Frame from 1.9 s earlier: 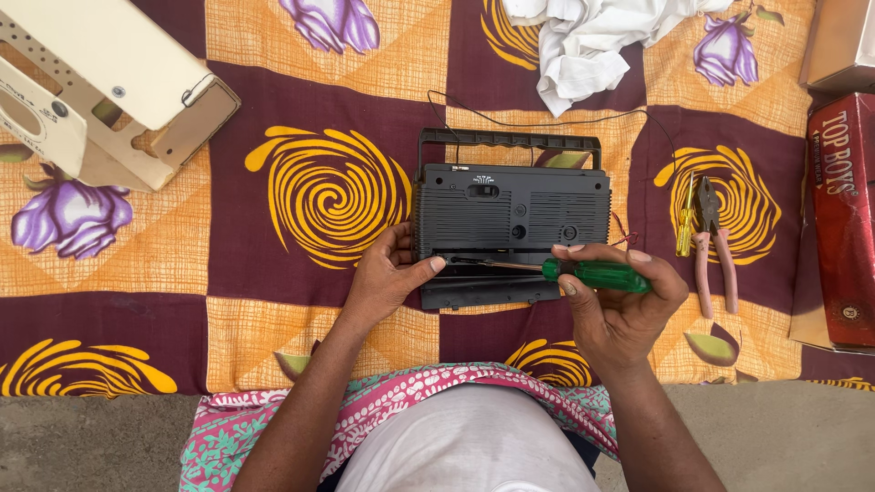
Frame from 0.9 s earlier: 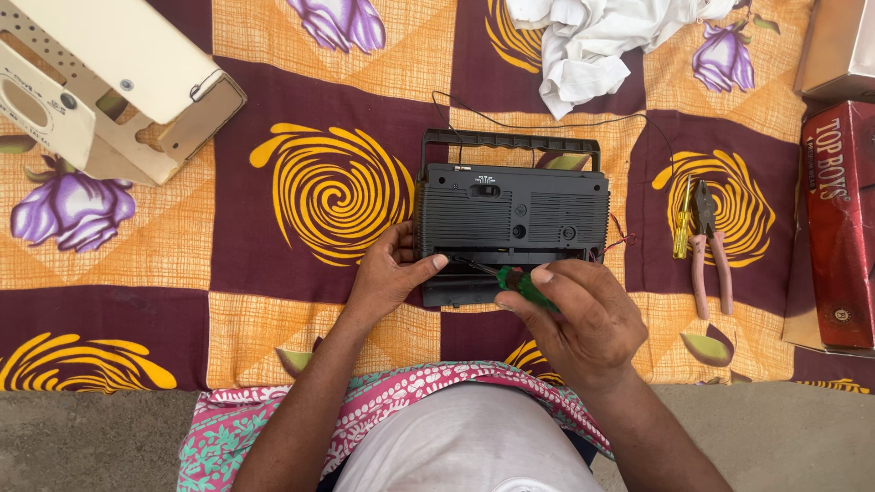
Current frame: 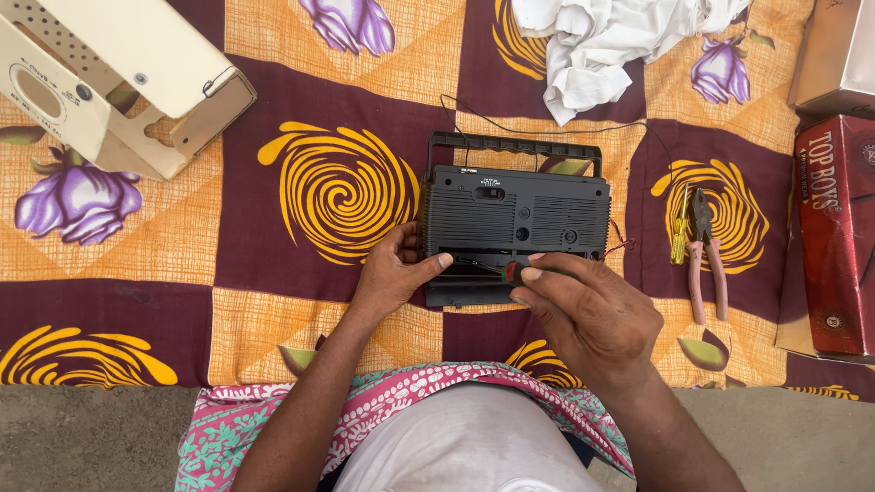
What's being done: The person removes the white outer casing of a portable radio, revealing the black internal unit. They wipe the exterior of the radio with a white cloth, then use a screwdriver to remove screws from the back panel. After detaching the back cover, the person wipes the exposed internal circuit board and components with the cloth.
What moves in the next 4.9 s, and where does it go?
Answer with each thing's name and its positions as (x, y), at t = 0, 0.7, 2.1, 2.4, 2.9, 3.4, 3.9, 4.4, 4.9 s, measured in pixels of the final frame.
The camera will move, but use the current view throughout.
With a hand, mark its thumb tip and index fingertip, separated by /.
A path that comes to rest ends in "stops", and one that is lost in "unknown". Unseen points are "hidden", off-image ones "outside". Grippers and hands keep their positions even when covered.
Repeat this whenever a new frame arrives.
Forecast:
green-handled screwdriver: (513, 273) (500, 272) (504, 269) (507, 275) (505, 272) (515, 265) (519, 265) (515, 269) (530, 269)
right hand: (513, 293)/(534, 274) (513, 292)/(511, 268) (516, 288)/(522, 253) (507, 301)/(526, 257) (526, 296)/(539, 268) (552, 281)/(561, 257) (542, 279)/(560, 258) (526, 285)/(558, 255) (547, 288)/(582, 257)

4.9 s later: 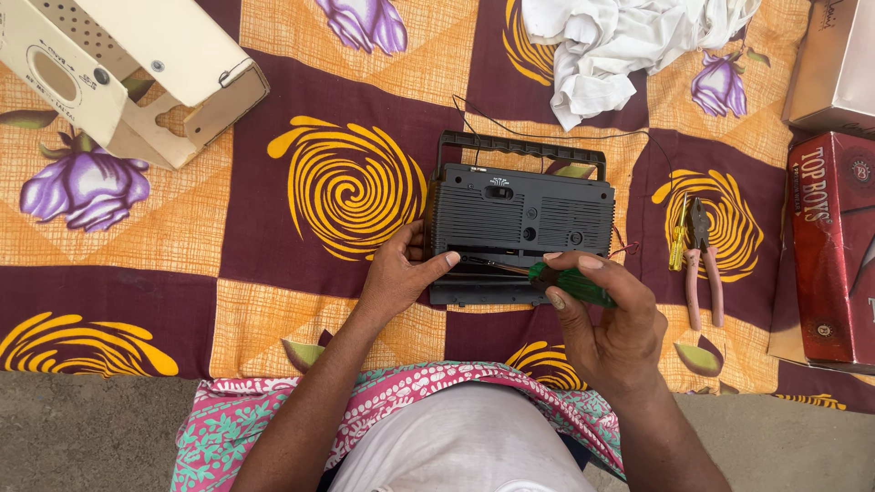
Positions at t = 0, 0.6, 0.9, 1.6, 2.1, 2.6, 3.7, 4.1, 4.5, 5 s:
green-handled screwdriver: (537, 275) (525, 277) (518, 283) (534, 281) (564, 293) (700, 334) (785, 216) (818, 230) (716, 314) (668, 300)
left hand: (455, 256)/(433, 225) (455, 256)/(433, 226) (455, 257)/(432, 226) (455, 254)/(434, 225) (458, 246)/(432, 226) (426, 245)/(405, 230) (400, 240)/(394, 248) (402, 239)/(396, 245) (433, 250)/(410, 218) (444, 267)/(422, 217)
right hand: (552, 294)/(589, 263) (527, 294)/(562, 258) (523, 297)/(543, 266) (550, 298)/(583, 266) (588, 318)/(634, 285) (757, 369)/(863, 375) (835, 217)/(874, 212) (869, 240)/outside (769, 335)/(828, 324) (693, 320)/(743, 305)

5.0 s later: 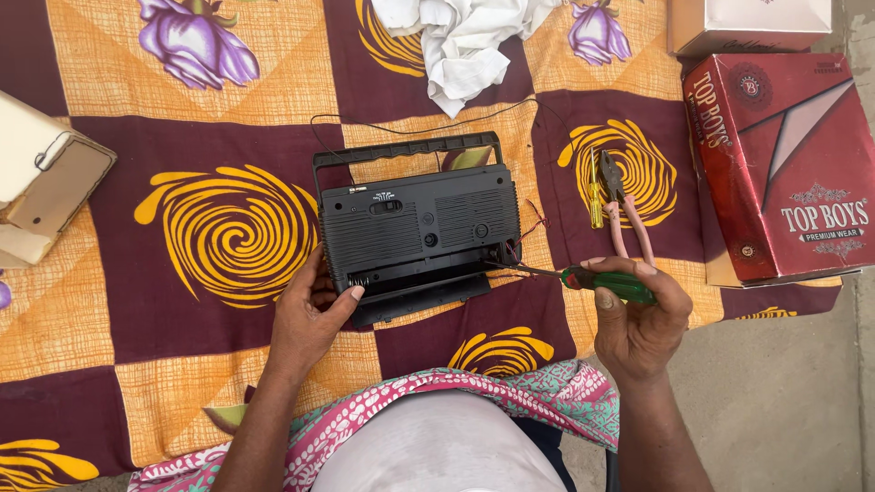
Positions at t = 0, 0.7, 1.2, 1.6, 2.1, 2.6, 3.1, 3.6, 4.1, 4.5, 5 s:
green-handled screwdriver: (571, 277) (563, 272) (547, 281) (535, 291) (533, 301) (532, 300) (528, 302) (536, 290) (532, 297) (532, 294) (533, 288)
right hand: (600, 291)/(637, 269) (587, 284)/(624, 259) (548, 296)/(596, 274) (532, 310)/(576, 293) (524, 330)/(561, 316) (517, 330)/(549, 311) (534, 325)/(549, 320) (544, 315)/(562, 297) (540, 318)/(566, 299) (543, 316)/(570, 299) (556, 313)/(570, 293)

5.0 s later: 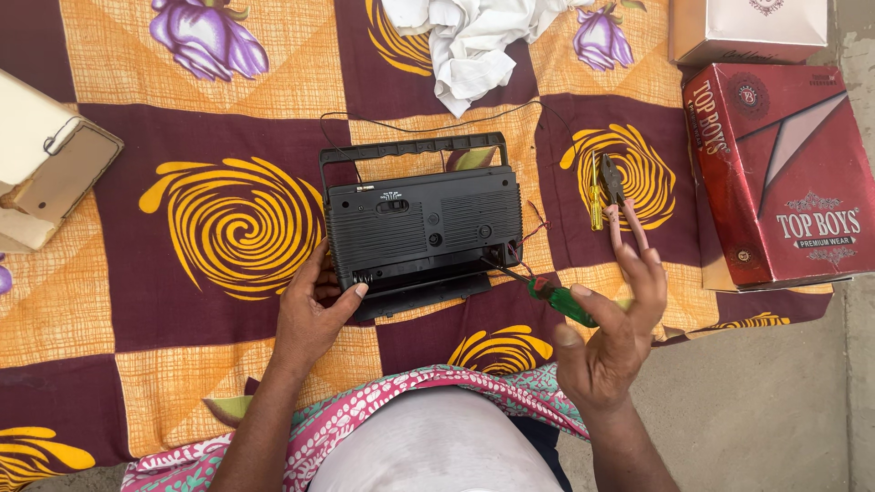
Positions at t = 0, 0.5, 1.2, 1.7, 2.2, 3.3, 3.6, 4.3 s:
right hand: (563, 312)/(578, 293) (567, 311)/(589, 291) (571, 317)/(584, 288) (583, 314)/(584, 287) (567, 309)/(588, 285) (560, 295)/(601, 271) (566, 298)/(605, 270) (571, 300)/(601, 274)

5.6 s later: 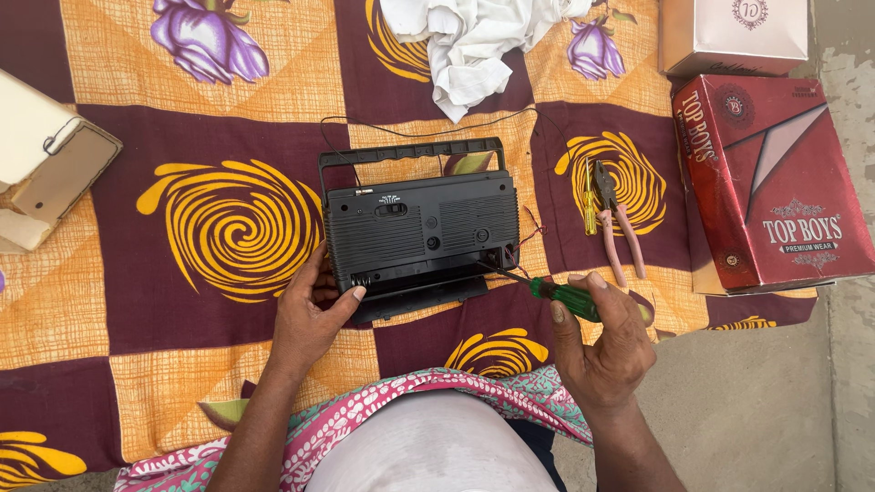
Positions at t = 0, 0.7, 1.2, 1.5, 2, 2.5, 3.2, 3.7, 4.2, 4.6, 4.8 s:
green-handled screwdriver: (540, 287) (575, 303) (653, 181) (657, 135) (660, 138) (654, 140) (626, 167) (606, 190) (618, 186) (653, 166) (656, 178)
right hand: (557, 301)/(593, 276) (604, 322)/(666, 302) (690, 184)/(761, 163) (688, 126)/(744, 97) (691, 129)/(739, 104) (676, 136)/(724, 104) (636, 180)/(647, 159) (610, 213)/(614, 197) (630, 209)/(642, 194) (688, 162)/(709, 172) (695, 172)/(705, 183)

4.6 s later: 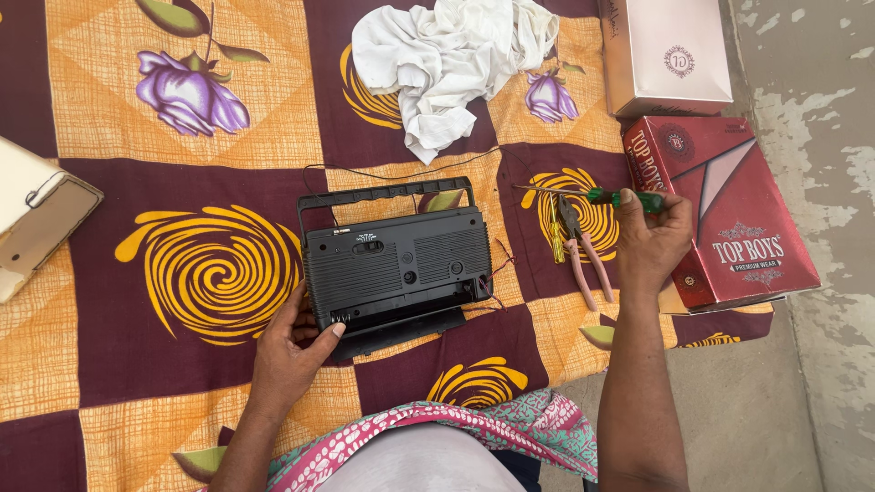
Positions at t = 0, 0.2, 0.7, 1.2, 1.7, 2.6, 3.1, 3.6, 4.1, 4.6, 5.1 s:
green-handled screwdriver: (596, 195) (601, 206) (576, 247) (567, 266) (590, 248) (556, 294) stops
black portable radio: (399, 267) (399, 267) (399, 264) (399, 265) (400, 266) (394, 262) (397, 255) (391, 247) stops
left hand: (339, 326)/(306, 283) (340, 326)/(307, 281) (340, 325)/(307, 279) (340, 325)/(306, 281) (340, 326)/(307, 281) (336, 322)/(304, 277) (334, 311)/(303, 268) (337, 298)/(311, 286) (344, 290)/(289, 252) (330, 292)/(282, 259) (328, 297)/(293, 268)
right hand: (626, 189)/(647, 197) (634, 198)/(645, 207) (606, 251)/(601, 281) (598, 265)/(585, 303) (620, 252)/(613, 277) (557, 309)/(582, 309) (486, 262)/(499, 227) (461, 265)/(484, 217) (497, 262)/(492, 254) (483, 287)/(485, 272) (487, 243)/(480, 237)

